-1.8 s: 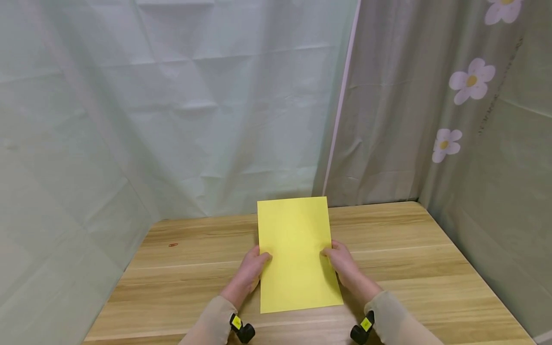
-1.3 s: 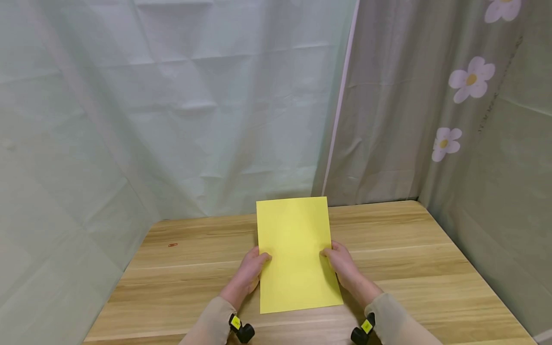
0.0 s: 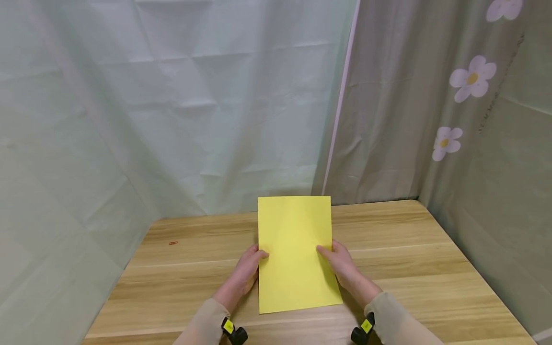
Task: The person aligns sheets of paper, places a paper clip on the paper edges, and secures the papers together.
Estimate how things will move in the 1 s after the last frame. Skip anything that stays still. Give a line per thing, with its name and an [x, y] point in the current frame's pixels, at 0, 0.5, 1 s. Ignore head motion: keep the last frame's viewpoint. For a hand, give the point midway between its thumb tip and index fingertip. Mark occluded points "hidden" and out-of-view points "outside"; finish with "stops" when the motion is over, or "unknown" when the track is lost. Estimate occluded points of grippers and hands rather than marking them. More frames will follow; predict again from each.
left hand: [258, 251] [239, 245] [225, 250]

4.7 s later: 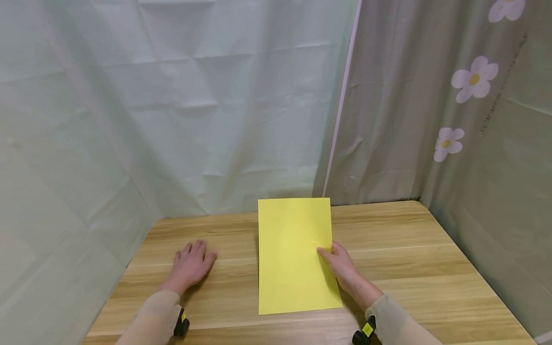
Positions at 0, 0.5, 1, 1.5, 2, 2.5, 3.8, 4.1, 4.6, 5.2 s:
left hand: [200, 248] [214, 250] [225, 253] [235, 260] [232, 251] [229, 251] [231, 256] stops

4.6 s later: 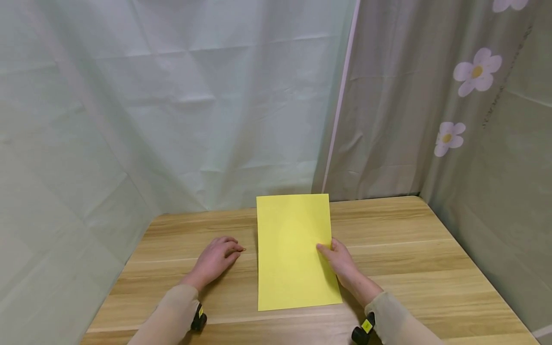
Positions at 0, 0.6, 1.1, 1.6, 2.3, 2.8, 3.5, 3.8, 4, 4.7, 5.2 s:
left hand: [231, 253] [231, 253] [231, 253] [231, 251] [231, 250] [231, 251] [230, 251] [229, 247] [227, 246] [226, 239] [225, 241]

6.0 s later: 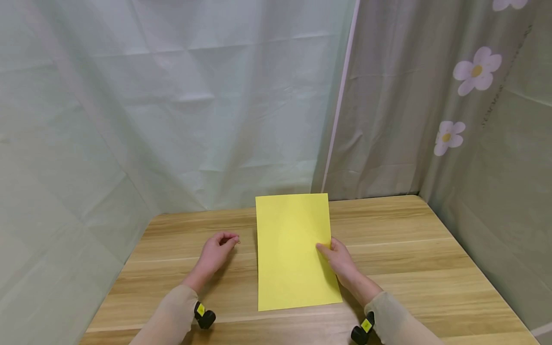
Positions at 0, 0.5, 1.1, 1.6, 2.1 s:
red paper clip: [238, 240] [241, 238] [243, 234] [244, 227] [242, 222]
left hand: [228, 238] [229, 237] [230, 234] [230, 226] [229, 219]

